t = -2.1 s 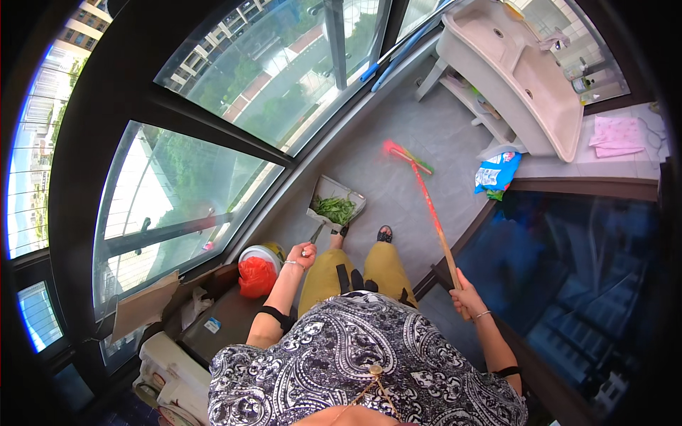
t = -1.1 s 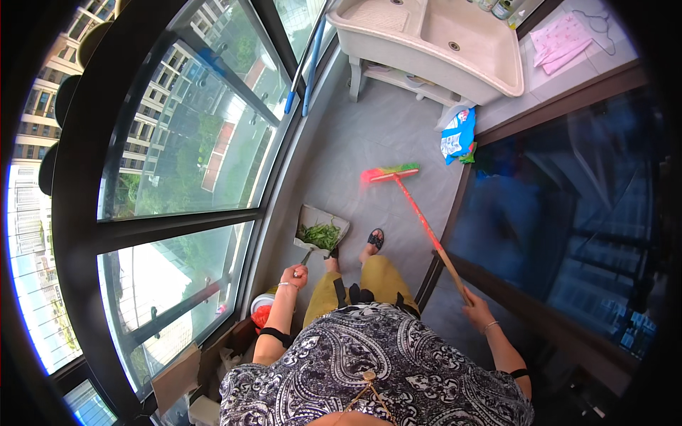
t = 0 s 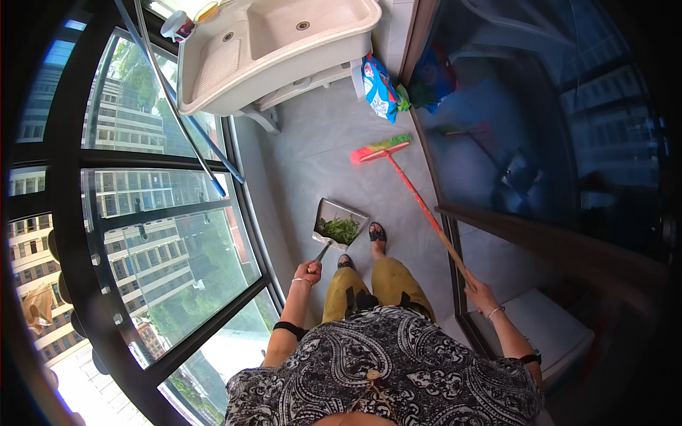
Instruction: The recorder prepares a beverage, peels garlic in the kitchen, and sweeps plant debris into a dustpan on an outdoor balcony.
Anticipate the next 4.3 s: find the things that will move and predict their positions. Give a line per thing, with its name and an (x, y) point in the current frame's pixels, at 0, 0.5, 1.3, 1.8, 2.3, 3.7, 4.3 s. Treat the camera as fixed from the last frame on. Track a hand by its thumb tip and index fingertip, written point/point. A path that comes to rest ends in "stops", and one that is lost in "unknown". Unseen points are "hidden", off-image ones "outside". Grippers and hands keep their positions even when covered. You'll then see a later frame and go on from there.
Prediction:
red and green broom: (420, 200) (426, 204) (436, 171) (441, 203) (440, 176) (401, 256) (352, 249)
long-handled metal dustpan: (339, 226) (346, 211) (356, 204) (360, 204) (365, 199) (346, 207) (327, 212)
left hand: (314, 257)/(310, 261) (316, 243)/(312, 246) (323, 231)/(316, 233) (327, 225)/(321, 227) (333, 222)/(326, 224) (319, 219)/(312, 221) (306, 221)/(300, 223)
right hand: (466, 286)/(468, 264) (463, 286)/(466, 270) (482, 240)/(482, 223) (495, 283)/(495, 267) (486, 249)/(486, 235) (405, 367)/(419, 346) (383, 342)/(387, 320)

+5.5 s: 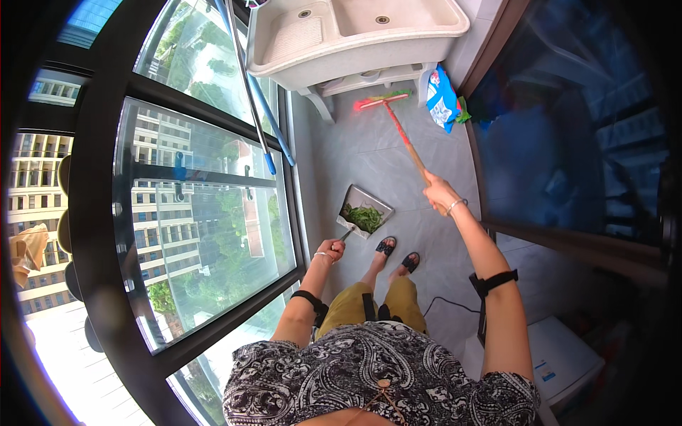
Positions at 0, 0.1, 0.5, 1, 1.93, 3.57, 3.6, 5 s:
red and green broom: (404, 136) (405, 133) (401, 242) (437, 222) (401, 214) (305, 158) (307, 158) (388, 232)
long-handled metal dustpan: (363, 213) (361, 213) (355, 217) (356, 218) (339, 236) (336, 235) (336, 234) (341, 229)
left hand: (340, 236)/(335, 239) (340, 237)/(336, 241) (340, 233)/(335, 238) (329, 245)/(325, 250) (349, 241)/(347, 245) (350, 247)/(349, 251) (350, 246)/(349, 249) (339, 247)/(336, 252)
right hand: (427, 190)/(427, 167) (421, 178)/(424, 159) (440, 322)/(443, 298) (457, 319)/(465, 291) (473, 290)/(470, 275) (340, 239)/(344, 220) (342, 240)/(346, 220) (441, 315)/(441, 290)

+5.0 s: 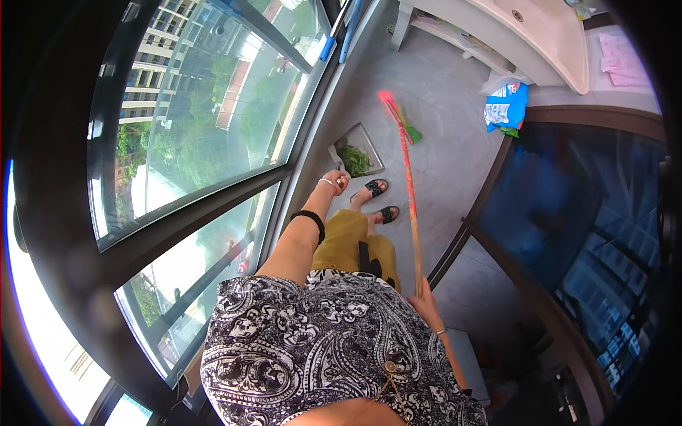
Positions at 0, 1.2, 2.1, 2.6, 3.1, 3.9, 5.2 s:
red and green broom: (410, 190) (426, 369) (492, 351) (514, 354) (565, 340) (591, 319) (624, 261)
long-handled metal dustpan: (356, 154) (443, 247) (501, 326) (538, 321) (572, 307) (579, 263) (585, 237)
left hand: (344, 169)/(340, 173) (424, 224)/(424, 221) (496, 317)/(495, 316) (531, 318)/(531, 316) (566, 305)/(565, 305) (578, 258)/(578, 258) (588, 228)/(584, 223)
right hand: (416, 293)/(425, 270) (376, 379)/(387, 375) (464, 359)/(463, 362) (484, 373)/(487, 370) (544, 360)/(547, 356) (580, 345)/(582, 342) (641, 266)/(640, 263)

